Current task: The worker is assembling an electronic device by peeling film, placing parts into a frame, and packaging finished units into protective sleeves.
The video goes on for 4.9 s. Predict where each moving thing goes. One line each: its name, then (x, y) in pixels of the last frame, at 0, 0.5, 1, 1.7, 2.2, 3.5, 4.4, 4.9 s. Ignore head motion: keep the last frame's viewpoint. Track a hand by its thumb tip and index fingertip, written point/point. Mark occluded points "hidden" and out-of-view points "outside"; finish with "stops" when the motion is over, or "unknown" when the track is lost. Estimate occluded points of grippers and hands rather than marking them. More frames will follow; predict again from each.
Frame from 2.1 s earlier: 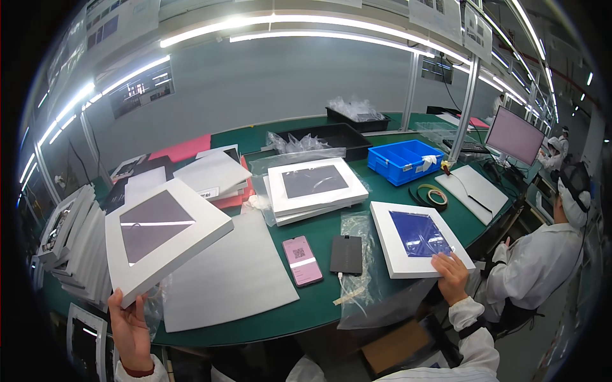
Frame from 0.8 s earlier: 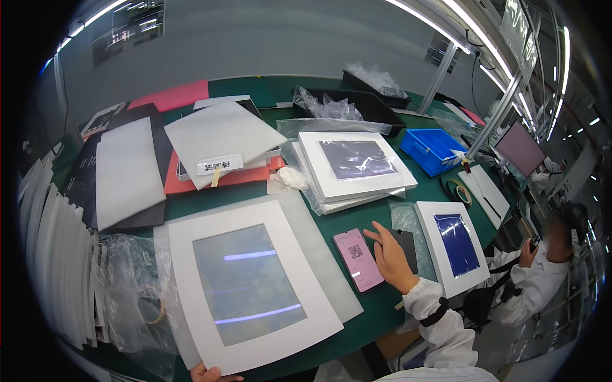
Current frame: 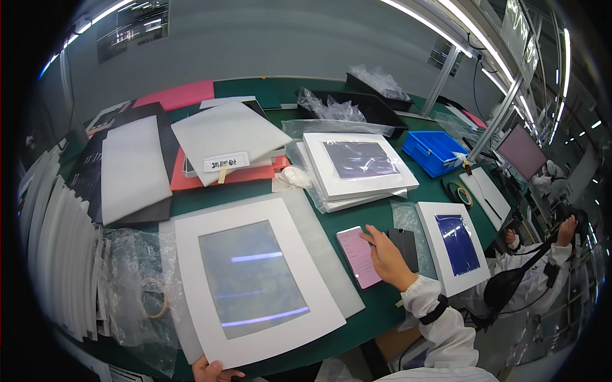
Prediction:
white-framed display with black back: (252, 279) (254, 279) (256, 277) (399, 273) (414, 260) (374, 286) (260, 290) (263, 293)
flat black battery pack: hidden hidden hidden (403, 276) (413, 269) (362, 305) (255, 297) (256, 296)
left hand: (220, 361)/(222, 357) (219, 359)/(224, 354) (218, 361)/(228, 359) outside (282, 342)/(275, 311) (277, 330)/(304, 324) (210, 327)/(205, 309) (274, 360)/(261, 350)
right hand: (377, 246)/(371, 225) (380, 253)/(373, 230) (390, 284)/(384, 271) (388, 194)/(364, 187) (376, 202)/(350, 197) (369, 209)/(344, 207) (275, 326)/(270, 321) (275, 330)/(269, 327)

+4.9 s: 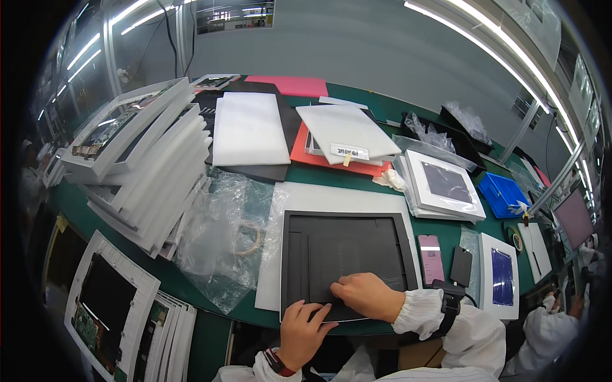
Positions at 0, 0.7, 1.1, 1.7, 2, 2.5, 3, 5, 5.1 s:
flat black battery pack: (346, 262) (347, 262) (345, 263) (343, 240) (345, 221) (278, 285) (211, 237) (238, 240) (238, 240)
white charging cable: hidden hidden hidden hidden hidden (459, 303) (459, 303) (445, 303) (444, 302)
left hand: (335, 323)/(331, 309) (338, 323)/(334, 307) (338, 324)/(335, 307) (339, 321)/(336, 304) (329, 315)/(314, 288) (276, 291)/(279, 270) (207, 237)/(207, 223) (438, 305)/(445, 285) (443, 296)/(448, 276)
right hand: (348, 296)/(345, 292) (358, 301)/(353, 296) (357, 303)/(353, 298) (361, 243)/(360, 233) (365, 218)/(368, 202) (332, 346)/(333, 337) (449, 328)/(450, 323) (448, 283)/(448, 289) (448, 283)/(448, 289)

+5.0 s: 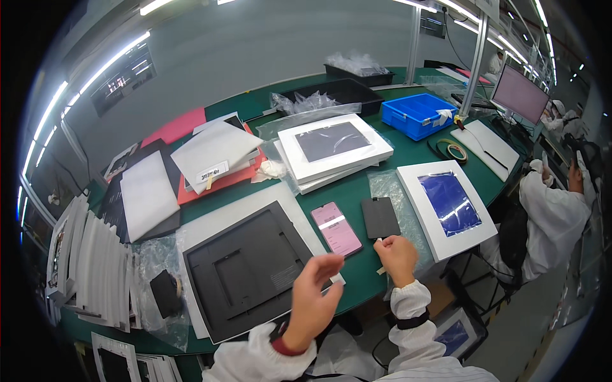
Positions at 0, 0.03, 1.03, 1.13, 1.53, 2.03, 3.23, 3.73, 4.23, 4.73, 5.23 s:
white-framed display with black back: (251, 271) (251, 271) (251, 271) (251, 271) (251, 271) (251, 271) (251, 271) (251, 271) (251, 271) (247, 270) (212, 214)
flat black battery pack: (381, 218) (381, 218) (354, 207) (347, 252) (256, 317) (239, 280) (235, 279) (239, 274) (237, 276) (238, 271) hidden
left hand: (342, 284)/(339, 260) (350, 270)/(346, 247) (346, 217)/(345, 209) (328, 260)/(330, 249) (243, 307)/(247, 291) (239, 306)/(226, 285) (243, 303)/(235, 286) (237, 303)/(231, 286) (236, 331)/(230, 322) (196, 321)/(201, 303) (172, 249)/(162, 235)
right hand: (379, 241)/(385, 246) (379, 242)/(384, 246) (392, 235)/(396, 228) (393, 234)/(395, 219) (272, 299)/(266, 284) (260, 283)/(263, 277) (261, 300)/(266, 275) (247, 300)/(250, 284) (286, 317)/(267, 310) (273, 319)/(252, 317) (264, 167)/(274, 140)

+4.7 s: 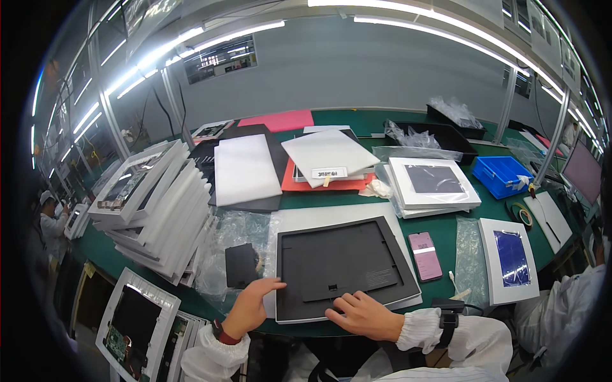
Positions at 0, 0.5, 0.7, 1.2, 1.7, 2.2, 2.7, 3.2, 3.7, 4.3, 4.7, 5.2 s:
white-framed display with black back: (342, 267) (330, 208) (333, 203) (331, 231) (336, 244) stops
flat black battery pack: (242, 265) (242, 265) (242, 265) (242, 265) (242, 265) (236, 267) (228, 251) (395, 256) (413, 246) (425, 261) (421, 250) (432, 254)
left hand: (268, 300)/(284, 285) (271, 226)/(265, 210) (272, 218)/(268, 205) (268, 226)/(271, 228) (245, 255)/(239, 237) (240, 273)/(219, 247) (223, 247)/(220, 242) (383, 249)/(386, 248) (408, 247)/(403, 241) (419, 241)/(413, 243) (418, 240)/(413, 236) (431, 248)/(429, 244)
right hand: (349, 318)/(334, 310) (401, 183)/(415, 165) (386, 201)/(388, 185) (388, 221)/(387, 224) (426, 218)/(423, 216) (445, 282)/(452, 281) (449, 280)/(452, 281) (451, 281)/(450, 280) (450, 280)/(447, 280) stops

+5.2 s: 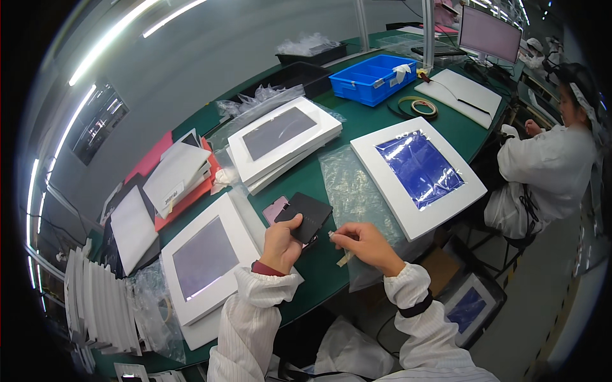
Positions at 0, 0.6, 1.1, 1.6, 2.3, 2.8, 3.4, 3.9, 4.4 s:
flat black battery pack: (304, 217) (311, 211) (312, 209) (311, 208) (312, 205) (305, 204) (322, 207) stops
white charging cable: (344, 253) (346, 253) (345, 253) (344, 254) (347, 249) (353, 250) (359, 251) (348, 251) (348, 251)
left hand: (297, 212)/(298, 207) (311, 210)/(294, 201) (311, 210)/(293, 199) (308, 207)/(289, 196) (314, 208)/(291, 194) (312, 208)/(295, 191) (202, 328)/(193, 303) (240, 370)/(245, 359) (180, 313)/(171, 303)
right hand: (336, 237)/(335, 240) (335, 237)/(336, 241) (335, 237)/(337, 242) (333, 235)/(336, 243) (332, 236)/(345, 220) (315, 233)/(333, 185) (330, 220)/(346, 185) (342, 261)/(342, 254) (271, 276)/(269, 256)

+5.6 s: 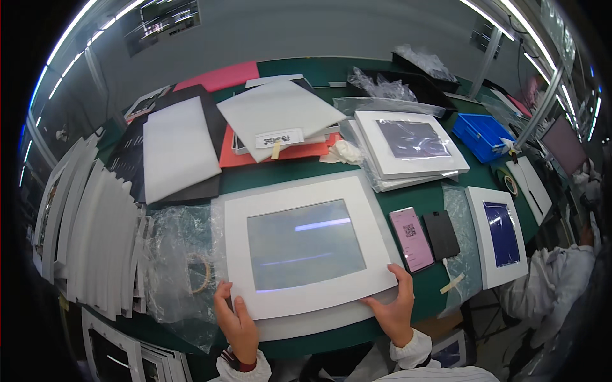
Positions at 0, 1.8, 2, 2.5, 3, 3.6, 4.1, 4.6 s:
left hand: (236, 300)/(231, 286) (223, 290)/(218, 282) (225, 292)/(222, 283) (227, 293)/(227, 283) (228, 296)/(229, 289) (231, 299)/(232, 289) (231, 300)/(235, 293) (237, 300)/(242, 290)
right hand: (363, 298)/(391, 267) (338, 296)/(367, 264) (340, 295)/(368, 265) (345, 295)/(374, 266) (346, 297)/(372, 269) (348, 301)/(377, 273) (352, 302)/(383, 273) (358, 300)/(387, 271)

